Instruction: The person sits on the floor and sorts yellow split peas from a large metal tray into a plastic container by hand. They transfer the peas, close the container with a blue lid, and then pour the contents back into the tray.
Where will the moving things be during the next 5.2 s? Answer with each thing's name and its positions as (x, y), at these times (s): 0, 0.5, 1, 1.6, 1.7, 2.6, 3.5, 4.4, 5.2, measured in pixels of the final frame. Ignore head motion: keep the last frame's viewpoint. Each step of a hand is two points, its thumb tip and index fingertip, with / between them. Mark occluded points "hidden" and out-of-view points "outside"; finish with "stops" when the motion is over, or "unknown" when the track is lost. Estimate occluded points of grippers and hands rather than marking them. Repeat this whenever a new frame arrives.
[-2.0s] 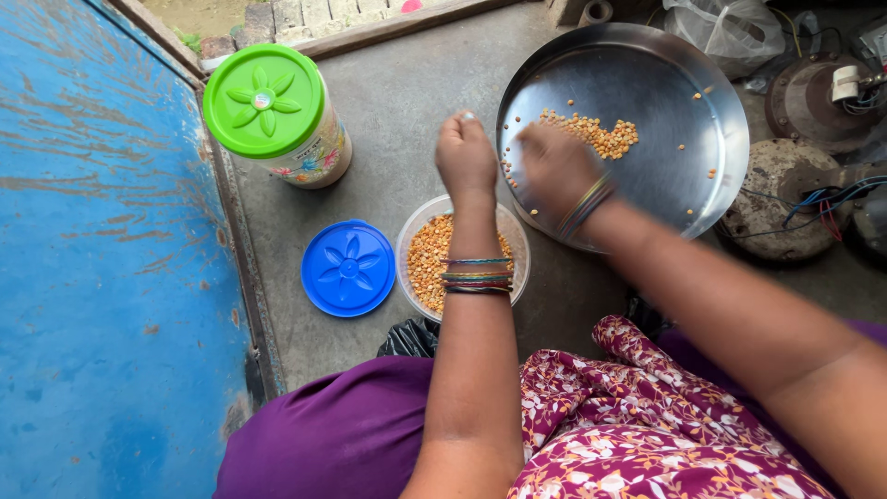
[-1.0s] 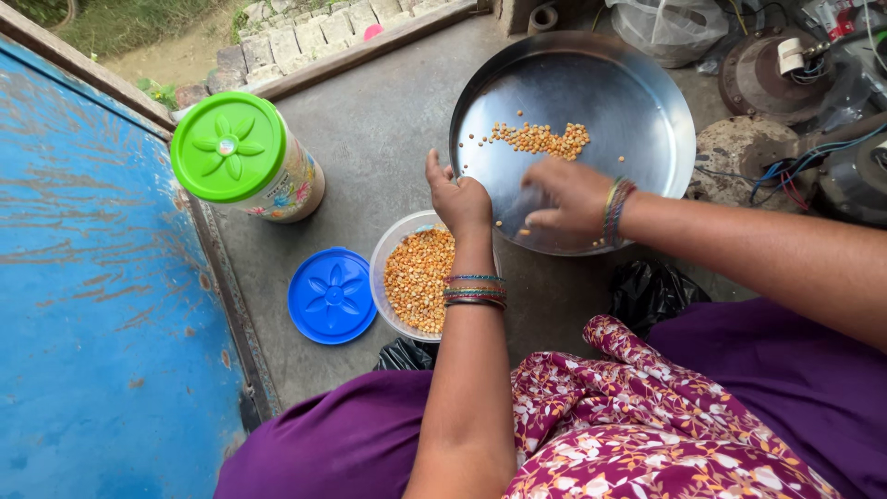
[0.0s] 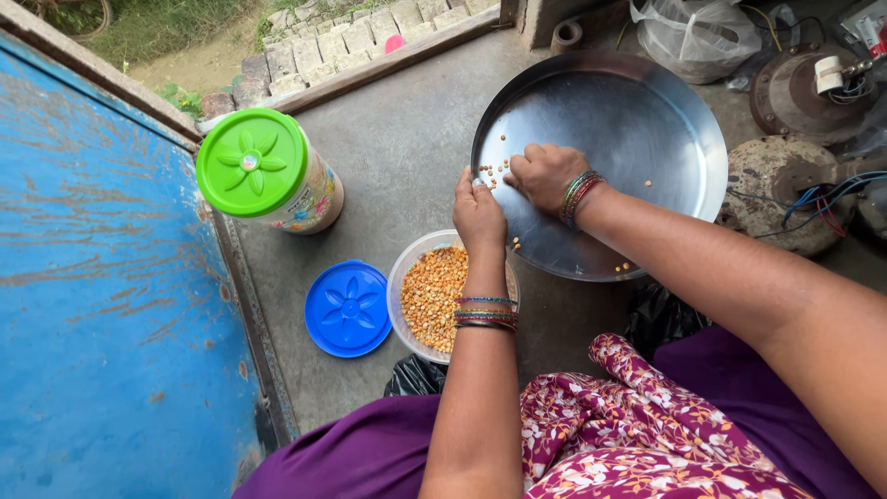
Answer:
large round steel tray: (599, 166) (597, 169) (597, 169) (596, 170) (595, 167) (459, 122) (382, 177) (361, 198) (368, 199)
left hand: (476, 182)/(469, 166) (435, 170)/(435, 160) (391, 170)/(393, 159) (478, 181)/(484, 180) (482, 181)/(483, 188) (348, 219)/(369, 217) (295, 275)/(329, 260) (294, 302)/(310, 271) (297, 298)/(310, 269)
right hand: (510, 178)/(525, 171) (535, 138)/(544, 159) (445, 256)/(436, 254) (555, 204)/(544, 196) (544, 209)/(533, 202) (591, 126)/(560, 132) (504, 170)/(514, 154) (424, 307)/(404, 307) (413, 312)/(372, 308)

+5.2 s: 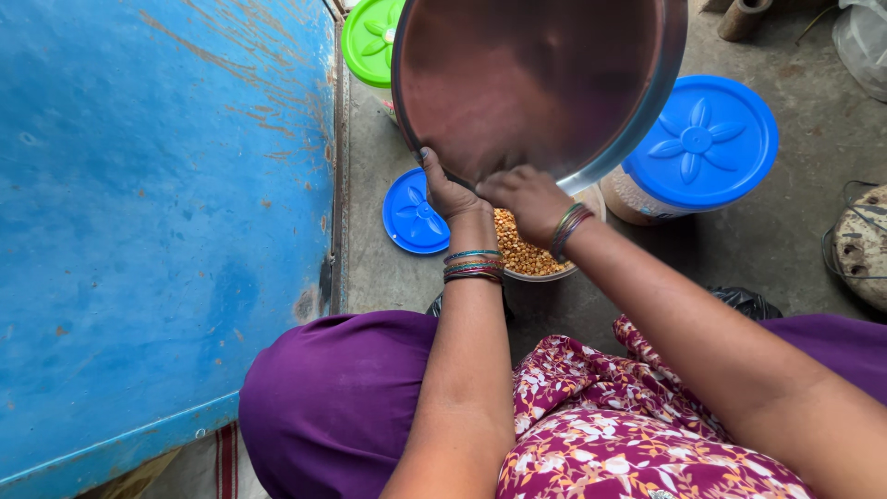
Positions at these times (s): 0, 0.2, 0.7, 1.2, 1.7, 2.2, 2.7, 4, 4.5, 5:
right hand: (516, 203)/(482, 186) (541, 189)/(527, 188) (548, 185)/(530, 189) (554, 180)/(530, 174) (565, 173)/(550, 170) (564, 177)/(544, 173) (567, 185)/(544, 181) (550, 194)/(525, 193) (553, 185)/(525, 182) (548, 190)/(523, 194)

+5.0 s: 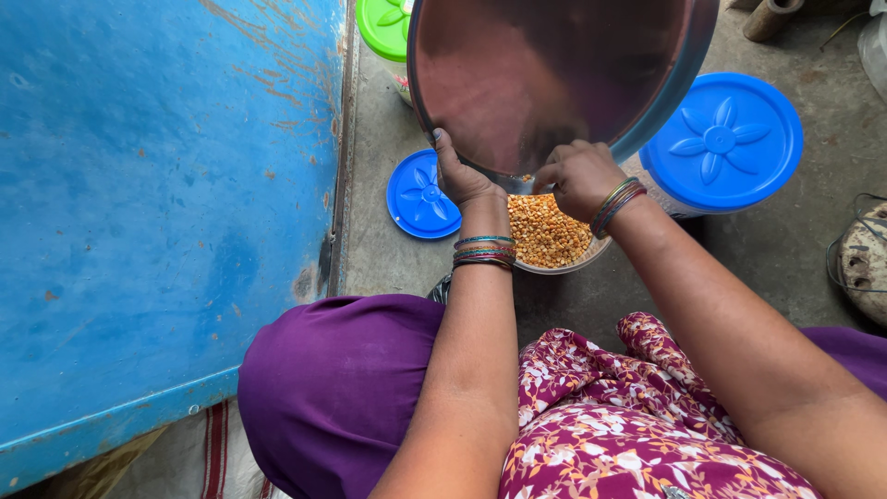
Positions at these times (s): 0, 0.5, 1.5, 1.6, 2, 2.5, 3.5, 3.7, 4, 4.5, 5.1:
large round steel tray: (561, 61) (564, 62) (563, 59) (561, 57) (552, 21) (617, 56) (748, 129) (754, 125) (775, 115) stops
blue flower-embossed lid: (428, 194) (428, 194) (428, 194) (428, 194) (428, 194) (428, 194) (428, 194) (428, 194) (428, 194) (432, 189) (416, 169)
left hand: (436, 131)/(450, 117) (438, 131)/(451, 119) (438, 132)/(451, 119) (437, 130)/(451, 115) (442, 97)/(468, 89) (421, 42)/(461, 51) (622, 171)/(610, 170) (600, 157)/(595, 163) (455, 138)/(454, 132) (456, 224)/(458, 222) (451, 192)/(455, 200)
right hand: (564, 187)/(538, 189) (563, 188)/(532, 177) (570, 179)/(557, 178) (589, 163)/(572, 158) (600, 167)/(586, 147) unknown

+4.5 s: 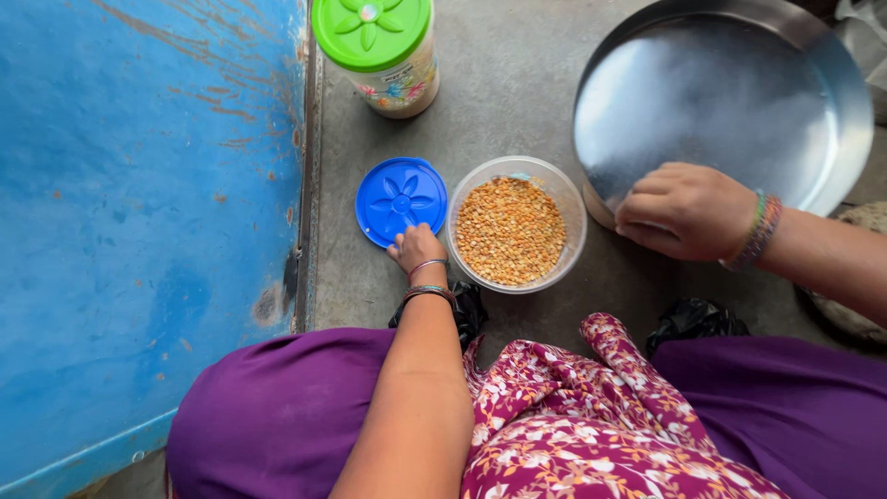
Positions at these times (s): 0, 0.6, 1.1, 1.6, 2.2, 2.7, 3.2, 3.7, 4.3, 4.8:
blue flower-embossed lid: (401, 204) (382, 185) (432, 116) (552, 133) (511, 208) (512, 224) (514, 228) (518, 227) (522, 223) (515, 237)
left hand: (426, 237)/(429, 235) (419, 206)/(423, 213) (483, 162)/(487, 169) (539, 183)/(538, 179) (446, 173)/(453, 185) (456, 177)/(453, 171) (476, 177)/(472, 168) (481, 181)/(474, 166) (543, 223)/(519, 189) (573, 205)/(567, 171)
right hand: (627, 234)/(629, 225) (614, 233)/(616, 224) (597, 160)/(590, 142) (602, 159)/(594, 160) (579, 242)/(568, 221) (579, 275)/(552, 261) (585, 284)/(556, 240) (591, 296)/(545, 245) (596, 346)/(544, 282) (567, 317)/(586, 228)

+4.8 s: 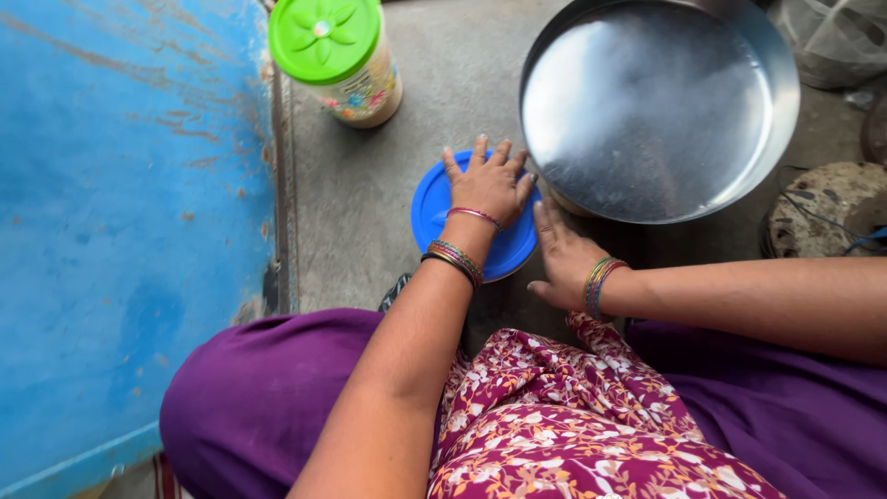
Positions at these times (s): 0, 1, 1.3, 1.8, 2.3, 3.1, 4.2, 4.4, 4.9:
blue flower-embossed lid: (477, 215) (473, 214) (471, 215) (476, 200) (483, 198) (416, 124) (402, 143) (411, 137) (418, 135)
clear plastic container of split peas: (478, 227) (473, 226) (470, 227) (476, 213) (484, 210) (475, 200) stops
left hand: (528, 178)/(521, 146) (445, 158)/(421, 172) (438, 159)/(416, 177) (454, 173)/(442, 189) (469, 148)/(444, 149) (370, 97)/(402, 119) (367, 128)/(401, 126) (369, 124)/(406, 122) (370, 122)/(407, 120)
right hand: (532, 288)/(542, 199) (502, 242)/(535, 218) (504, 230)/(527, 189) (496, 228)/(519, 220) (521, 229)/(532, 232) (446, 133)/(431, 141) (461, 167)/(462, 191) (458, 175)/(474, 190) (477, 223)/(484, 205)

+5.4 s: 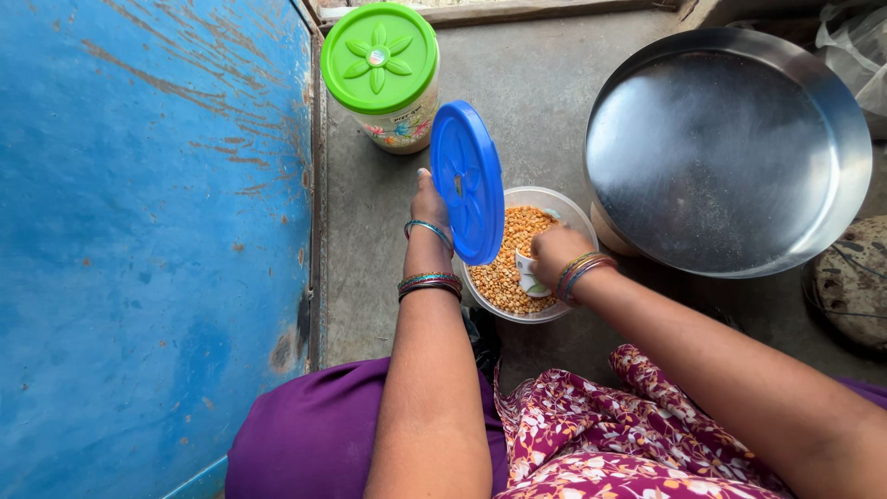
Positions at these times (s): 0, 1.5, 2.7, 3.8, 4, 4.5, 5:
large round steel tray: (728, 152) (728, 152) (728, 152) (728, 152) (728, 152) (647, 156) (540, 229)
blue flower-embossed lid: (467, 183) (503, 246) (542, 275) (543, 275) (549, 271) (549, 271) hidden
clear plastic container of split peas: (528, 255) (531, 278) (550, 292) (550, 292) (550, 292) (550, 292) hidden
left hand: (419, 171)/(453, 169) (446, 191)/(445, 225) (507, 224)/(502, 203) (519, 223)/(483, 211) (484, 192)/(470, 204) (463, 137)/(484, 174) (424, 209)/(452, 207)
right hand: (532, 262)/(532, 249) (582, 214)/(567, 230) (575, 283)/(591, 241) (528, 329)/(551, 333) (601, 293)/(598, 294) (666, 269)/(656, 258) (623, 284)/(613, 262)

